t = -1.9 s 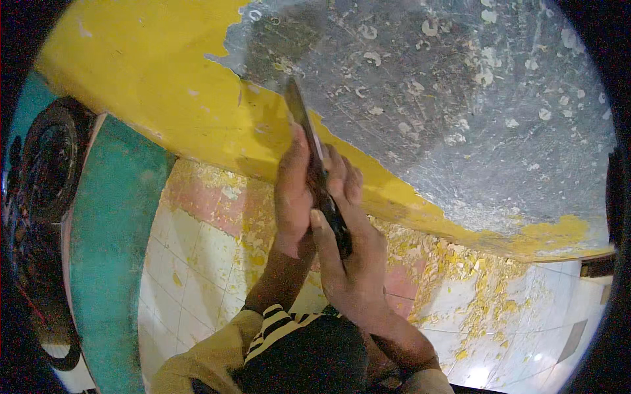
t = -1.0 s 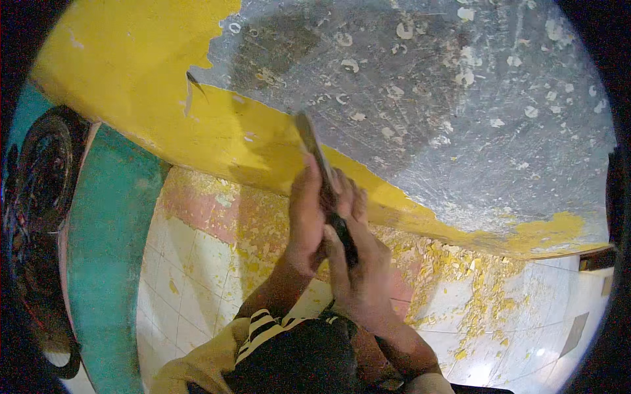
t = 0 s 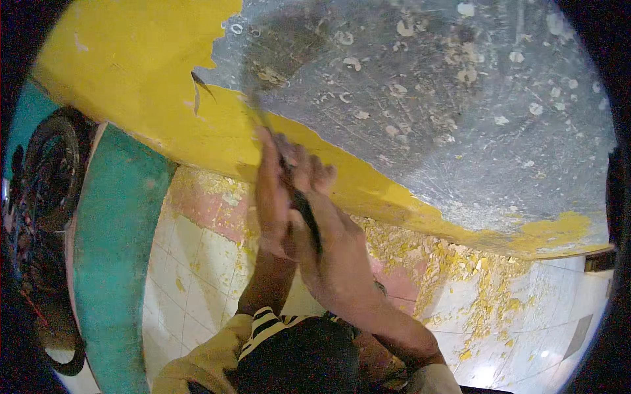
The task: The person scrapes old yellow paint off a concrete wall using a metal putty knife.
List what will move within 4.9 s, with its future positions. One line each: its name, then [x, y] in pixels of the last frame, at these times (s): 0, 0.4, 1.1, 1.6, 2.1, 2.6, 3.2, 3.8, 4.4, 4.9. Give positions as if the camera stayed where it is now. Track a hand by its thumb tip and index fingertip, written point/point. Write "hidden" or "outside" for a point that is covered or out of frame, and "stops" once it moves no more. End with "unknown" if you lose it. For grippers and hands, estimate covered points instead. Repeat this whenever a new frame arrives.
black-handled metal knife: [284, 169] [258, 154] [224, 129] [351, 192] [272, 150] [322, 181] [278, 160] [278, 167] [279, 166] [217, 138]
left hand: [254, 138]/[277, 156] [231, 130]/[250, 134] [198, 111]/[220, 124] [326, 165]/[352, 191] [251, 135]/[265, 140] [302, 153]/[326, 174] [260, 135]/[278, 152] [253, 133]/[279, 158] [255, 136]/[277, 156] [195, 114]/[216, 124]
right hand: [295, 218]/[299, 183] [271, 204]/[272, 155] [244, 186]/[244, 142] [355, 245]/[361, 216] [289, 200]/[288, 174] [331, 231]/[336, 195] [291, 216]/[295, 177] [288, 224]/[293, 187] [285, 223]/[292, 184] [233, 177]/[229, 137]

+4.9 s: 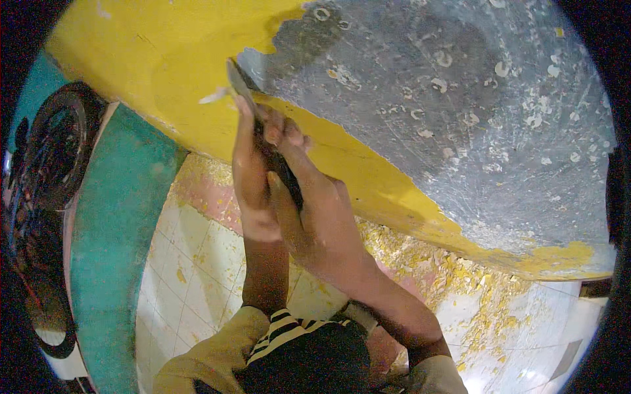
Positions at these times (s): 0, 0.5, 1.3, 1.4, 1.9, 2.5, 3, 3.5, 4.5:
black-handled metal knife: [263, 133] [356, 183] [472, 240] [477, 244] [484, 263] [485, 264] [481, 257] [480, 254] [477, 253]
left hand: [239, 103]/[264, 118] [314, 139]/[339, 156] [279, 119]/[265, 92] [279, 115]/[266, 87] [268, 110]/[253, 82] [268, 111]/[253, 85] [250, 101]/[246, 86] [245, 92]/[247, 89] [230, 104]/[238, 86]
right hand: [278, 177]/[277, 134] [368, 233]/[368, 196] [479, 275]/[481, 246] [484, 277]/[485, 248] [492, 291]/[494, 268] [492, 290]/[494, 266] [488, 285]/[488, 262] stops

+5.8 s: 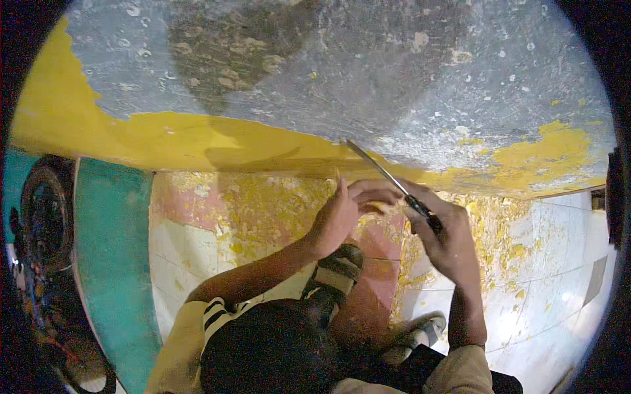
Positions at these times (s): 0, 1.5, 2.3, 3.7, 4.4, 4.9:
black-handled metal knife: [396, 184] [397, 192] [400, 194] [369, 193] [346, 186] [317, 178]
left hand: [349, 182]/[388, 193] [375, 174]/[397, 187] [381, 178]/[404, 196] [343, 164]/[365, 185] [328, 162]/[345, 180] [289, 152]/[318, 170]
right hand: [412, 217]/[405, 184] [402, 219]/[402, 202] [404, 225]/[405, 212] [365, 223]/[366, 204] [349, 219]/[353, 199] [316, 215]/[320, 186]

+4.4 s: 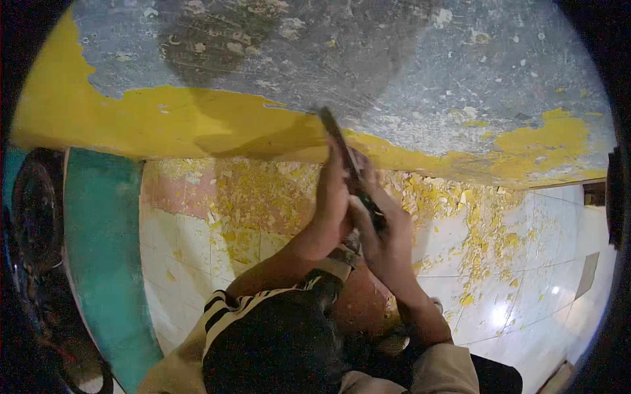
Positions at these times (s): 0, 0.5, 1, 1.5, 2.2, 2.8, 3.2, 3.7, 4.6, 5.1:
black-handled metal knife: [352, 167] [322, 158] [220, 129] [262, 138] [287, 160] [266, 140] [202, 134] [268, 141] [183, 130] [174, 124]
left hand: [333, 142]/[350, 161] [292, 130]/[322, 150] [184, 118]/[217, 120] [235, 117]/[264, 126] [261, 130]/[298, 152] [239, 115]/[265, 125] [188, 117]/[199, 116] [243, 126]/[269, 140] [172, 113]/[187, 111] [158, 112]/[173, 112]
right hand: [355, 201]/[358, 181] [322, 196]/[326, 166] [239, 164]/[237, 134] [269, 172]/[270, 140] [290, 209]/[296, 162] [281, 178]/[274, 140] [223, 170]/[217, 129] [281, 193]/[279, 150] [215, 160]/[206, 121] [200, 167]/[184, 119]

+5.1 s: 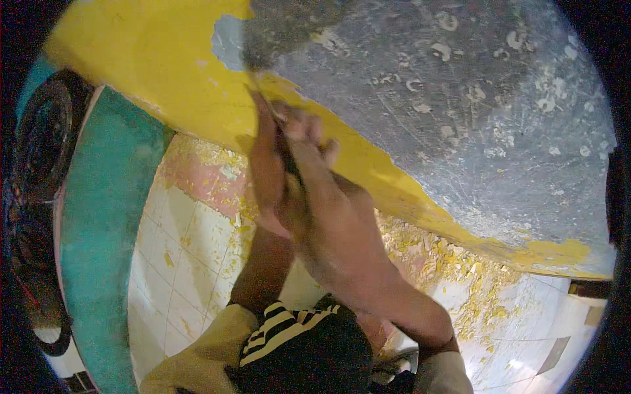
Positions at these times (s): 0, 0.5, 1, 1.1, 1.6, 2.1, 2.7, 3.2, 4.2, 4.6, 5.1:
black-handled metal knife: [280, 136] [325, 167] [311, 160] [274, 140] [234, 115] [364, 191] [335, 169] [305, 168] [244, 139] [216, 113] [392, 214]
left hand: [257, 110]/[282, 121] [295, 131]/[323, 152] [280, 119]/[309, 139] [250, 104]/[280, 117] [205, 91]/[234, 103] [334, 151]/[358, 181] [302, 131]/[331, 157] [281, 129]/[298, 146] [222, 103]/[244, 122] [189, 75]/[214, 94] [369, 185]/[395, 208]
right hand: [298, 197]/[299, 138] [331, 240]/[343, 171] [313, 227]/[318, 170] [288, 196]/[288, 136] [250, 169]/[249, 111] [361, 249]/[371, 200] [340, 229]/[347, 180] [309, 220]/[319, 171] [250, 196]/[257, 145] [225, 165]/[229, 113] [394, 252]/[400, 215]

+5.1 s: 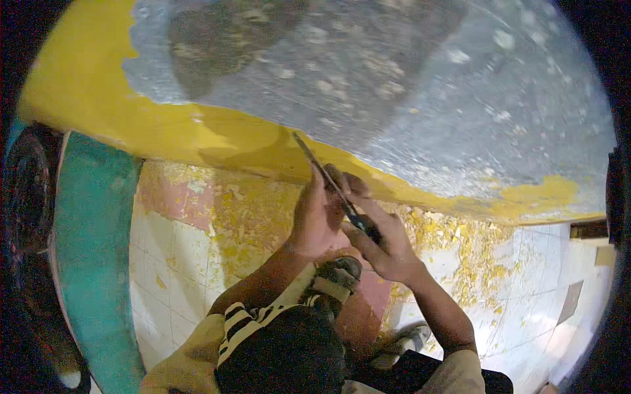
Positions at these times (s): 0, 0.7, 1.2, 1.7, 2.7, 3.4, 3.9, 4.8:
black-handled metal knife: [337, 189] [407, 213] [356, 194] [378, 207] [370, 205] [362, 196] [367, 202] [363, 198]
left hand: [307, 165]/[339, 183] [392, 195]/[410, 219] [339, 174]/[360, 195] [367, 185]/[384, 213] [350, 176]/[373, 204] [335, 170]/[359, 192] [348, 179]/[367, 192] [339, 171]/[362, 190]
right hand: [348, 228]/[345, 189] [413, 247]/[411, 238] [365, 226]/[368, 225] [378, 237]/[377, 229] [375, 238]/[375, 231] [368, 226]/[367, 217] [372, 233]/[365, 217] [369, 229]/[362, 214]

